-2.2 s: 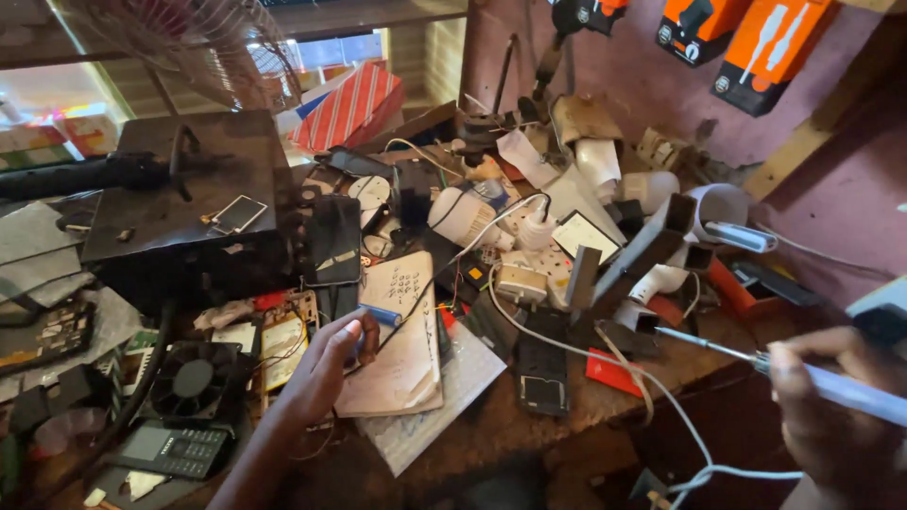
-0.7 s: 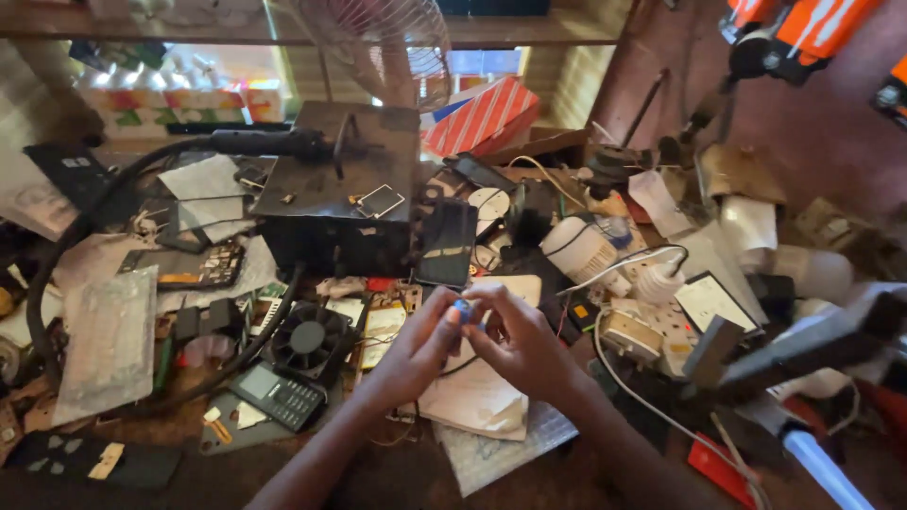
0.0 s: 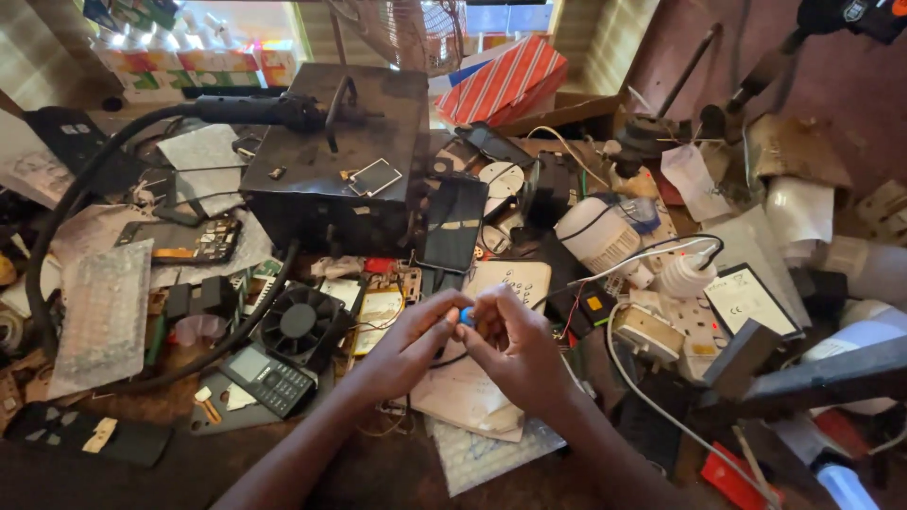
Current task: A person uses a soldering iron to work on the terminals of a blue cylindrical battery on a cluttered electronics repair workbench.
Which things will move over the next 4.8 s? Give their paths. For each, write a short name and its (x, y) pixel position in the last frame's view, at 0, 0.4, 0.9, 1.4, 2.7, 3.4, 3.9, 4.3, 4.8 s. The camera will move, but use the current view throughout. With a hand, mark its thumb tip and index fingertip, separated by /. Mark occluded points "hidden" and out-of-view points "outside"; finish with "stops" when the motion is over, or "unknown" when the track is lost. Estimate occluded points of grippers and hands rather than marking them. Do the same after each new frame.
bright blue cylindrical battery: (466, 315) (464, 322) (459, 334) hidden hidden hidden hidden (465, 331) (466, 327)
left hand: (456, 314)/(478, 322) (455, 314)/(474, 326) (454, 324)/(463, 339) (455, 319)/(462, 338) (460, 320)/(476, 332) stops
right hand: (459, 331)/(472, 317) (459, 335)/(471, 326) (456, 348)/(478, 349) (453, 342)/(472, 344) (452, 340)/(479, 344) (454, 338)/(477, 340) (454, 339)/(479, 344) (452, 338)/(478, 343) (455, 336)/(474, 331)

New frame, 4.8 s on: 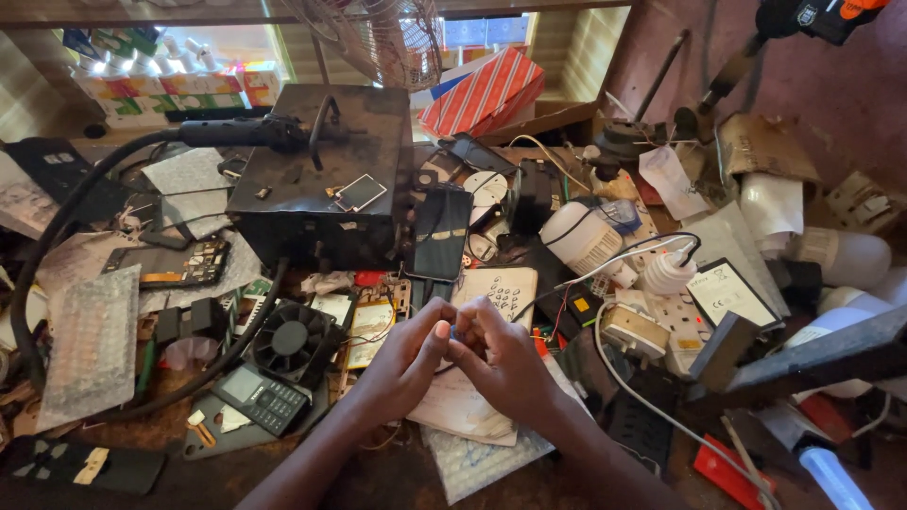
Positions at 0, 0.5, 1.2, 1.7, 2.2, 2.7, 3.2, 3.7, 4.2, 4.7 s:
bright blue cylindrical battery: (453, 333) (454, 329) (445, 340) (440, 340) (454, 330) (469, 320) (482, 310) (468, 320) (463, 312) (468, 318)
left hand: (447, 326)/(460, 343) (449, 325)/(467, 340) (437, 332)/(452, 346) (449, 337)/(456, 341) (448, 342)/(457, 340) (453, 334)/(462, 333) (470, 349)/(469, 308) (469, 346)/(475, 315) (465, 346)/(457, 284) (438, 357)/(467, 283)
right hand: (444, 343)/(462, 336) (443, 340)/(465, 337) (436, 356)/(446, 333) (434, 360)/(438, 339) (437, 354)/(443, 347) (440, 348)/(443, 339) (495, 297)/(477, 289) (480, 311)/(461, 300) (451, 348)/(458, 285) (438, 361)/(477, 287)

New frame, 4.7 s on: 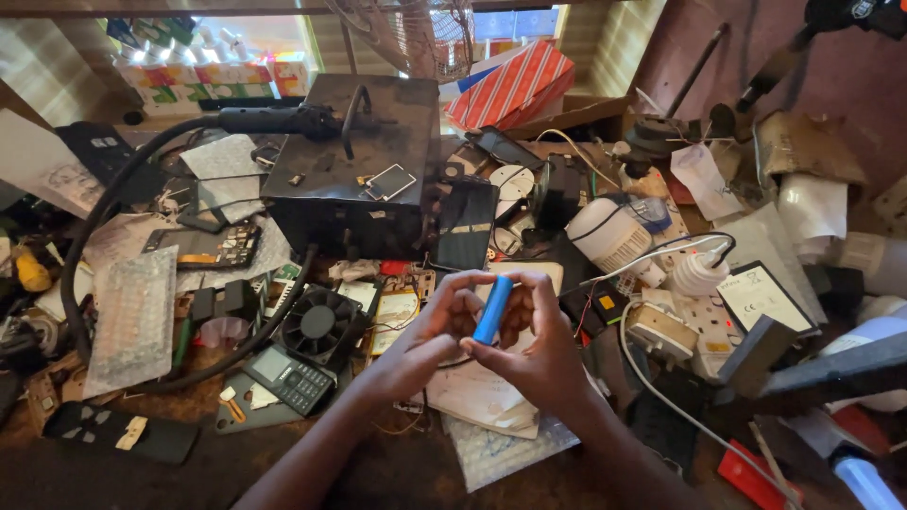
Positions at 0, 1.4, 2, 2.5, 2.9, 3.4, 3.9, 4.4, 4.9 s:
bright blue cylindrical battery: (493, 310) (469, 331) (480, 318) (482, 315) (481, 314) (453, 419) (424, 458) (426, 466) (424, 452)
left hand: (464, 348)/(494, 276) (474, 312)/(488, 284) (491, 330)/(490, 284) (487, 322)/(483, 285) (489, 329)/(483, 265) (397, 275)/(440, 264) (413, 286)/(447, 287) stops
right hand: (462, 352)/(503, 280) (454, 369)/(468, 301) (462, 362)/(479, 301) (464, 355)/(481, 291) (479, 356)/(480, 276) (448, 428)/(437, 416) (426, 477)/(418, 460) (431, 483)/(417, 466) (422, 470)/(413, 453)

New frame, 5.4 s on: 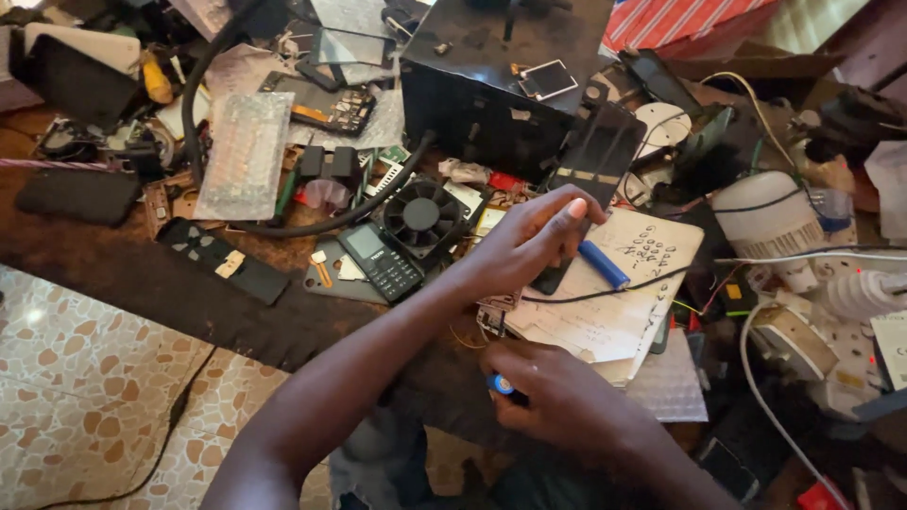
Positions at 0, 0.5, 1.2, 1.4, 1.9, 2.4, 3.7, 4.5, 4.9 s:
bright blue cylindrical battery: (503, 385) (549, 338) (619, 282) (618, 281) (618, 280) (615, 282) (618, 280) (618, 276) (631, 279)
left hand: (580, 208)/(602, 227) (578, 204)/(603, 224) (626, 268)/(621, 290) (628, 269)/(623, 292) (625, 282)/(620, 289) (607, 272)/(620, 288) (618, 281)/(622, 291) (615, 268)/(621, 291) (595, 264)/(632, 270)
right hand: (499, 401)/(500, 386) (544, 345)/(539, 331) (628, 271)/(610, 261) (626, 272)/(607, 264) (630, 269)/(610, 262) (630, 268)/(610, 263) (633, 264)/(610, 276) (634, 261)/(608, 274) (630, 271)/(624, 265)

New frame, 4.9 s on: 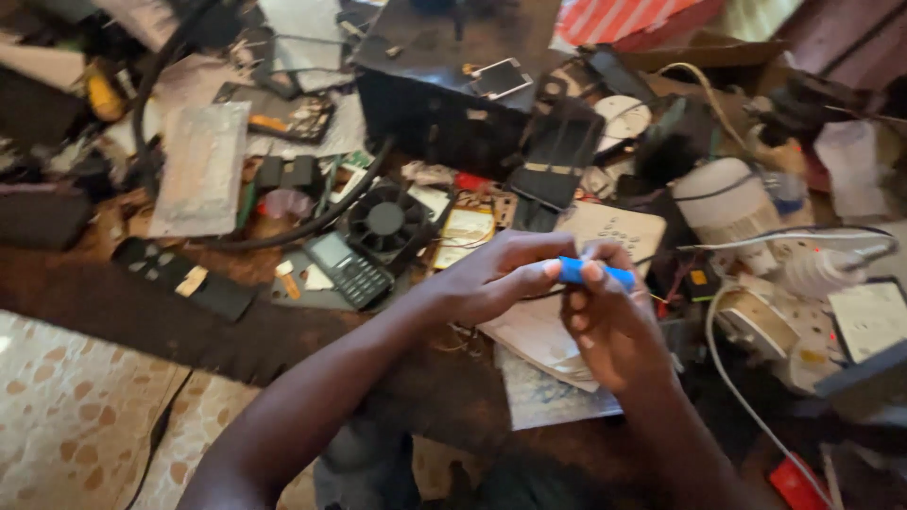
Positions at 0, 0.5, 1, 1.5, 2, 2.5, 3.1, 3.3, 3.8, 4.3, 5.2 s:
bright blue cylindrical battery: (592, 275) (558, 321) (483, 380) (483, 382) (472, 378) (528, 336) (579, 272) (583, 265) (564, 234) (563, 236) (578, 240)
left hand: (554, 262)/(592, 266) (526, 228)/(532, 258) (546, 246)/(528, 259) (556, 254)/(536, 264) (556, 258)/(536, 266) (546, 253)/(547, 250) (585, 314)/(585, 250) (583, 304)/(591, 236) (576, 275)/(571, 210) (562, 225)/(561, 202) (564, 233)/(562, 211)
right hand: (592, 267)/(587, 261) (534, 334)/(537, 315) (466, 394)/(465, 373) (471, 395)/(467, 374) (464, 394)/(461, 376) (509, 341)/(515, 331) (577, 263)/(562, 271) (568, 262)/(563, 247) (593, 273)/(571, 256) (558, 279)/(581, 226) (599, 269)/(582, 229)

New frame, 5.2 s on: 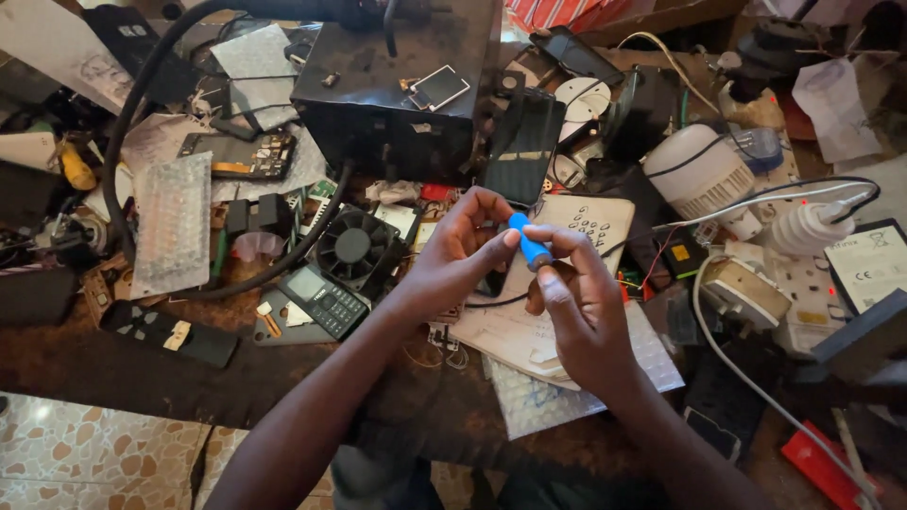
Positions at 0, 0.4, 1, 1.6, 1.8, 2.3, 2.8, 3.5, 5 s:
bright blue cylindrical battery: (529, 241) (529, 252) (523, 264) stops
left hand: (514, 236)/(514, 212) (535, 272)/(547, 232) (532, 265)/(517, 249) (519, 261)/(513, 247) (519, 262)/(512, 249) (521, 259)/(514, 249) (518, 253)/(510, 250) (517, 249)/(506, 249) (527, 235)/(519, 249)
right hand: (549, 268)/(528, 229) (549, 268)/(538, 236) (521, 283)/(548, 268) (529, 278)/(538, 267) (529, 277)/(536, 264) (529, 274)/(539, 264) (530, 274)/(542, 266) (531, 275)/(538, 265) (541, 282)/(533, 256)

